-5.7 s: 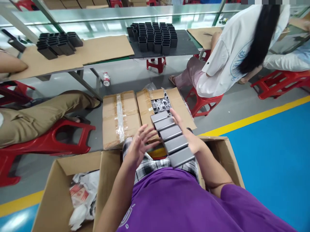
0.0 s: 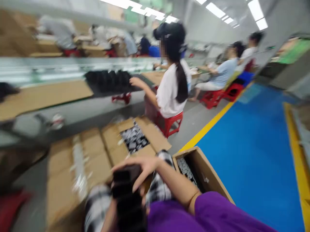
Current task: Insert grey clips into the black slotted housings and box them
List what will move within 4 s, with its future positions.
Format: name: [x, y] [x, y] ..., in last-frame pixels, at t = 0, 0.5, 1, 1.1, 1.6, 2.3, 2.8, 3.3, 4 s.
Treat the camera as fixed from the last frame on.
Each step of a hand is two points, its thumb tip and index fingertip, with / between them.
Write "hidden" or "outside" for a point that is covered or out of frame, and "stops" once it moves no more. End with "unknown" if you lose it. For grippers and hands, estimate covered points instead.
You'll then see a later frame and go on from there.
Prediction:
stack of dark grey housings: [129, 198] [132, 221] [132, 218] [131, 218] [128, 216] [128, 210] [134, 205] [137, 186] [135, 187]
left hand: [147, 184]/[162, 188] [113, 184]/[140, 181] [112, 182]/[138, 176] [112, 182]/[138, 175] [112, 181]/[135, 175] [112, 178]/[134, 174] [117, 178]/[139, 172] [122, 175]/[145, 174] [123, 176]/[141, 176]
right hand: [133, 197]/[108, 176] [143, 173]/[129, 148] [147, 169]/[131, 147] [147, 169]/[132, 146] [169, 180]/[137, 160] [168, 203]/[136, 192] [151, 173]/[136, 146] [139, 156]/[121, 158] [131, 162]/[126, 161]

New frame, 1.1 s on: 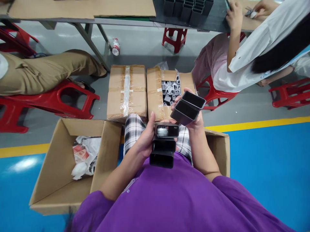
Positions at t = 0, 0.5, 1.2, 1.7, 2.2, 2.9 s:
stack of dark grey housings: [164, 146] [164, 143] [165, 140] [166, 138] [173, 128] [171, 128]
left hand: [155, 112]/[177, 120] [154, 111]/[175, 119] [155, 109]/[173, 117] [157, 111]/[177, 119] [161, 112]/[182, 123] [161, 113]/[177, 122]
right hand: [197, 121]/[185, 90] [219, 145]/[191, 106] [207, 161]/[182, 133] [196, 126]/[185, 93] [191, 103]/[167, 97] [178, 105]/[174, 101]

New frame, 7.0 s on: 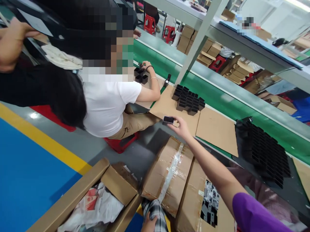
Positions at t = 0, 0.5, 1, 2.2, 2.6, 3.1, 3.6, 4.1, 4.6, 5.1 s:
single dark grey housing: [169, 121] [176, 105] hidden hidden hidden hidden hidden hidden hidden hidden
cardboard box of grey parts: [208, 201] [208, 201] [220, 197] [219, 217] [214, 212] [209, 205] stops
small bunch of dark grey housings: hidden hidden hidden [195, 223] [195, 223] [195, 215] [200, 220] [200, 220] [199, 220] [194, 219]
right hand: [169, 124]/[169, 117] [173, 117]/[172, 109] outside/[205, 225] outside outside [199, 222]/[199, 216] [207, 211]/[208, 206] [206, 212]/[203, 203] [206, 226]/[206, 217] [203, 220]/[199, 214]

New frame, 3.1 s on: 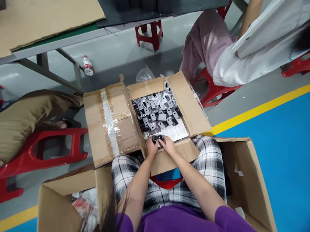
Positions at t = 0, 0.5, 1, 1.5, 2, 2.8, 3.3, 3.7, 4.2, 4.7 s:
flat cardboard sheet: [51, 21] [51, 21] [51, 21] [51, 21] [51, 21] [51, 21] [51, 21] [51, 23] [42, 59] [94, 142]
small bunch of dark grey housings: [157, 139] [158, 139] [158, 139] [158, 139] [157, 142] [154, 144] [156, 145] [160, 145] [156, 146] [157, 143]
left hand: [156, 140]/[152, 137] [152, 129]/[146, 125] [153, 133]/[151, 126] [150, 140]/[145, 132] [152, 144]/[148, 139] [152, 153]/[145, 142] [154, 155]/[154, 146] [163, 152]/[157, 142] [163, 156]/[159, 144] unknown
right hand: [163, 139]/[163, 135] [164, 126]/[165, 121] [163, 127]/[159, 123] [170, 136]/[170, 129] [166, 134]/[164, 134] [157, 145]/[156, 139] [130, 115]/[124, 106] [82, 57]/[70, 36] [68, 76]/[59, 70] [108, 157]/[104, 153]

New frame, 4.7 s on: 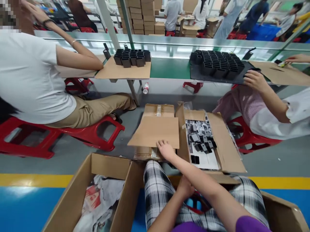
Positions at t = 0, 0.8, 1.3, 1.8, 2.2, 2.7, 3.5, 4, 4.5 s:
flat cardboard sheet: [156, 132] [159, 137] [144, 134] [157, 133] [156, 136] [150, 136] [157, 134] stops
cardboard box of grey parts: [202, 144] [202, 140] [197, 140] [197, 141] [197, 141] [197, 140] [200, 139] [197, 139] [197, 139]
right hand: [159, 148]/[156, 144] [187, 161]/[187, 152] [170, 168]/[167, 155] [172, 169]/[168, 163] [174, 170]/[174, 156] [179, 166]/[179, 154] [185, 174]/[180, 158] [191, 157]/[192, 155] [188, 162]/[194, 153]

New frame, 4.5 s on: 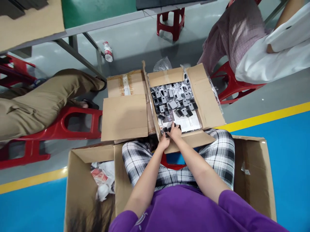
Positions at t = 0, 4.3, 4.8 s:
flat cardboard sheet: [124, 117] hidden [87, 136]
small bunch of dark grey housings: [170, 130] [193, 134] [184, 135]
right hand: [168, 132]/[173, 122] [191, 138]/[196, 127] [187, 137]/[189, 127]

